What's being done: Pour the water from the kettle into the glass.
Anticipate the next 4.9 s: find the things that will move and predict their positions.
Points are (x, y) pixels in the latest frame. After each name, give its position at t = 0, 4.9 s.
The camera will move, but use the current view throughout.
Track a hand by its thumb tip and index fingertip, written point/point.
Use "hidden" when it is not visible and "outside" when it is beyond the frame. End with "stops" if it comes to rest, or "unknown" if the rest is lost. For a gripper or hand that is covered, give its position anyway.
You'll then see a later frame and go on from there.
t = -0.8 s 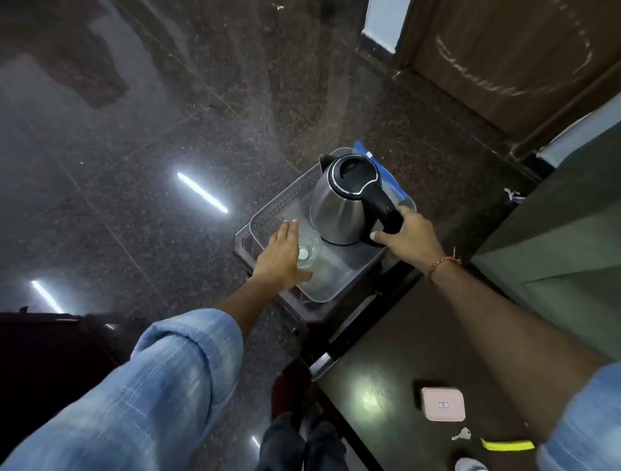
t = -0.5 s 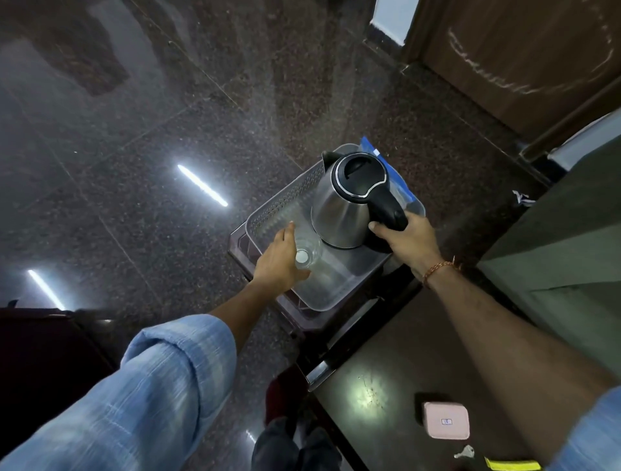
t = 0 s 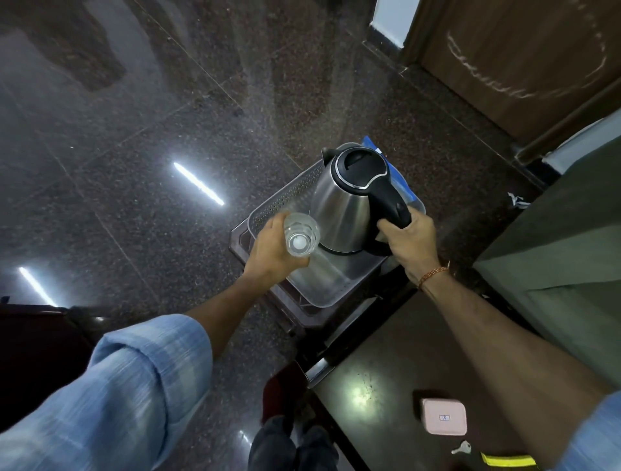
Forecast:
steel kettle with black handle: (351, 200) outside
clear drinking glass: (301, 235) (467, 336)
left hand: (311, 260)/(290, 217) (463, 402)/(468, 280)

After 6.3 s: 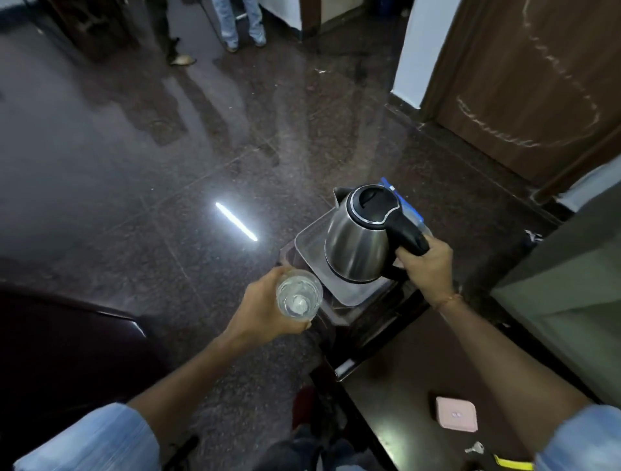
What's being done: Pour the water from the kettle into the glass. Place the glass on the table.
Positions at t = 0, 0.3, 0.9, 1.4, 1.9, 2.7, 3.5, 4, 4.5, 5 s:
steel kettle with black handle: (363, 233) (341, 236) (343, 244) (339, 242) stops
clear drinking glass: (299, 296) (290, 292) (307, 285) (371, 290) (567, 400) outside outside outside stops
left hand: (312, 326)/(306, 274) (304, 321)/(294, 271) (318, 316)/(311, 265) (373, 326)/(379, 271) (548, 433)/(579, 377) outside outside/(602, 463) outside/(596, 460) outside/(595, 442) outside
right hand: (401, 249)/(407, 256) (365, 246)/(371, 249) (366, 260)/(372, 261) (411, 289)/(442, 260) outside outside outside outside outside outside

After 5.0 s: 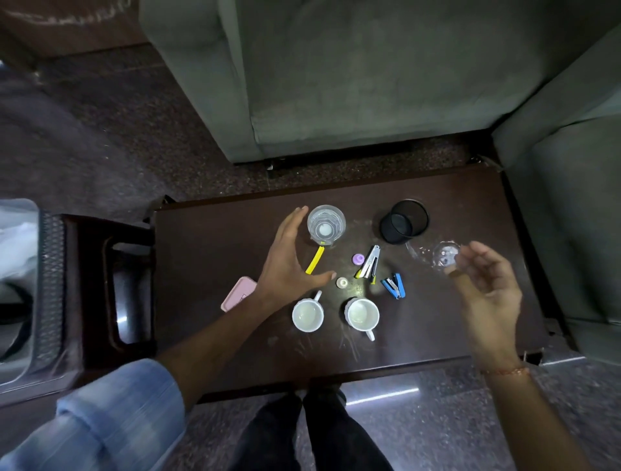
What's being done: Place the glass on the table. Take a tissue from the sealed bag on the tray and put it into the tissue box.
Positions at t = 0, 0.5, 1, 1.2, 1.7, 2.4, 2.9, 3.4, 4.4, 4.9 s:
clear zip bag with blue seal: (15, 243) (15, 243) (15, 243) (15, 243) (15, 243) (2, 227) outside outside (207, 229) (202, 269)
white tissue: (15, 249) (15, 249) (15, 249) (15, 249) (15, 249) (15, 249) outside outside (145, 261) (79, 271)
left hand: (334, 276)/(304, 211) (279, 311)/(222, 208) outside outside outside outside outside outside (224, 297)/(262, 169) (208, 289)/(208, 206)
right hand: (449, 267)/(472, 245) (490, 234)/(531, 195) (180, 223)/(203, 169) outside outside outside outside outside unknown

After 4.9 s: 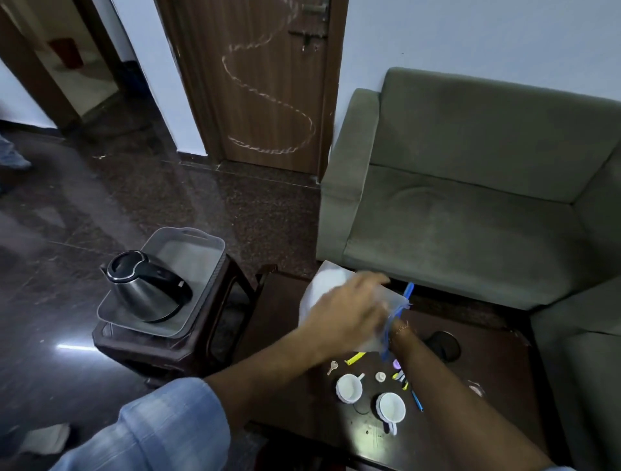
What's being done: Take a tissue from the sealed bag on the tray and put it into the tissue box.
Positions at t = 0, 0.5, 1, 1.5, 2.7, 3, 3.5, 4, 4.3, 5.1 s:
clear zip bag with blue seal: (349, 306) (354, 306) (395, 314) (434, 317) (365, 309) (368, 310) (389, 306) (412, 286) (406, 299) (455, 358)
white tissue: (326, 286) (367, 296) (405, 306) (440, 316) (459, 352) (449, 348) (453, 345) stops
left hand: (381, 305)/(388, 282) (306, 270)/(314, 273) (352, 274)/(359, 272) (387, 276)/(393, 273) (333, 300)/(339, 298) (336, 300)/(342, 297) (352, 295)/(359, 295) (355, 295)/(370, 301) (383, 289)/(382, 290) (426, 328)/(431, 321)

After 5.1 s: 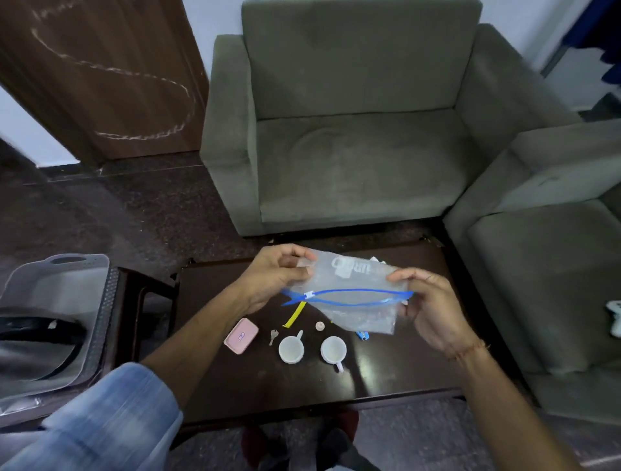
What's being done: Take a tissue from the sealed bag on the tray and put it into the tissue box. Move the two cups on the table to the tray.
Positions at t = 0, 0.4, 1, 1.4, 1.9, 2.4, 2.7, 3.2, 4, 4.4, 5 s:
clear zip bag with blue seal: (349, 289) (424, 304) (422, 307) (409, 310) (413, 309) (407, 309) stops
white cup: (291, 350) (291, 350) (291, 350) (291, 350) (291, 350) (291, 350) (290, 349) (294, 349) (220, 376) (47, 368) outside
white cup: (333, 350) (333, 350) (333, 350) (333, 350) (333, 350) (333, 350) (329, 348) (332, 351) (279, 352) (161, 314) (7, 250)
left hand: (313, 272)/(315, 263) (399, 280)/(415, 267) (409, 285)/(428, 283) (401, 291)/(414, 288) (406, 292)/(419, 290) (317, 323)/(322, 310) (290, 363)/(284, 329) (299, 368)/(284, 332) (224, 393)/(211, 360) (57, 391)/(41, 344) outside
right hand: (399, 289)/(391, 280) (433, 333)/(462, 310) (427, 325)/(436, 317) (408, 329)/(423, 323) (416, 328)/(429, 318) (353, 328)/(365, 307) (319, 337)/(329, 310) (321, 365)/(332, 332) (268, 373)/(274, 344) (148, 337)/(156, 302) (13, 267)/outside

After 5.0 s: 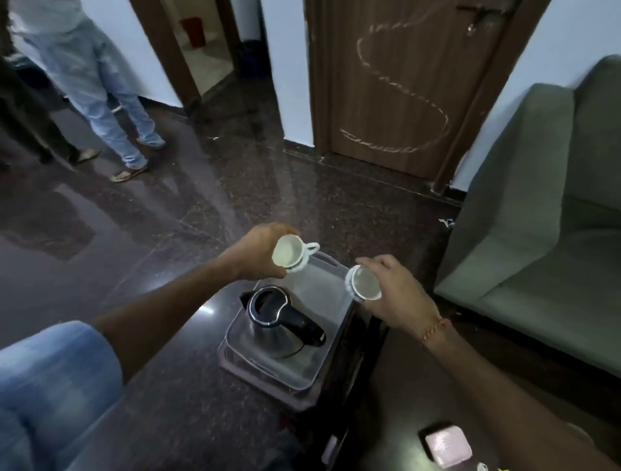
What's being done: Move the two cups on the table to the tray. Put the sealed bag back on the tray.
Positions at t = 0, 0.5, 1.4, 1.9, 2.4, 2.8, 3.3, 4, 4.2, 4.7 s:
white cup: (290, 253) (290, 258) (296, 263) (294, 258) (295, 239) hidden hidden hidden hidden hidden
white cup: (363, 283) (325, 270) (323, 277) (321, 271) (327, 275) hidden hidden hidden hidden hidden
left hand: (288, 274)/(295, 237) (279, 263)/(301, 251) (287, 274)/(307, 258) (285, 268)/(310, 254) (375, 279)/(406, 253) outside outside outside outside outside
right hand: (360, 300)/(356, 260) (330, 282)/(326, 257) (331, 290)/(325, 265) (331, 289)/(331, 260) (405, 292)/(421, 257) outside outside outside outside outside

